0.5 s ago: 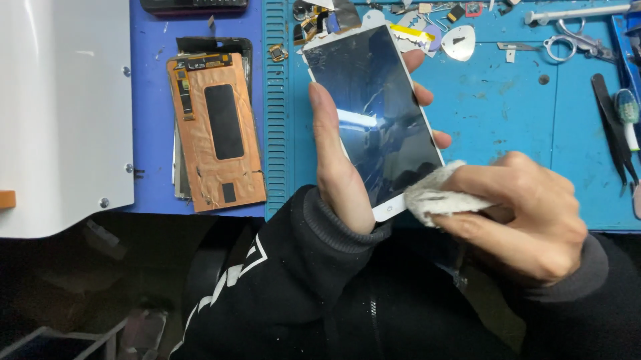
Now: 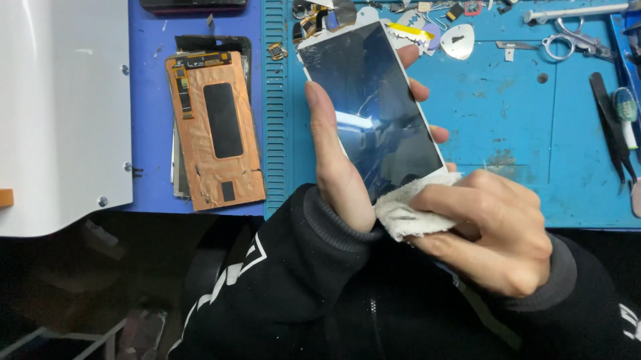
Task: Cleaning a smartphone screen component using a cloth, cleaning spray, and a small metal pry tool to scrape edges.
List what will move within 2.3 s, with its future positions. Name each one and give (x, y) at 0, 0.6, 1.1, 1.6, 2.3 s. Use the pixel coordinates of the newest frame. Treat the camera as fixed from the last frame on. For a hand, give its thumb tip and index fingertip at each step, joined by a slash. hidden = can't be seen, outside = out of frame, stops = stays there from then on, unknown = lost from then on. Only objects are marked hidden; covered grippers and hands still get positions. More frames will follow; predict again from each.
cracked white smartphone screen: (373, 114) (366, 114) (348, 114) (407, 190) (462, 165)
white cleaning cloth: (413, 208) (425, 213) (518, 237) (481, 304) (556, 258)
left hand: (305, 90)/(402, 52) (298, 100)/(397, 51) (293, 131)/(365, 52) (441, 280)/(431, 98) (446, 207)/(503, 116)
right hand: (413, 231)/(422, 215) (420, 239)/(432, 220) (502, 232)/(504, 205) (472, 245)/(454, 254) (513, 197)/(494, 187)

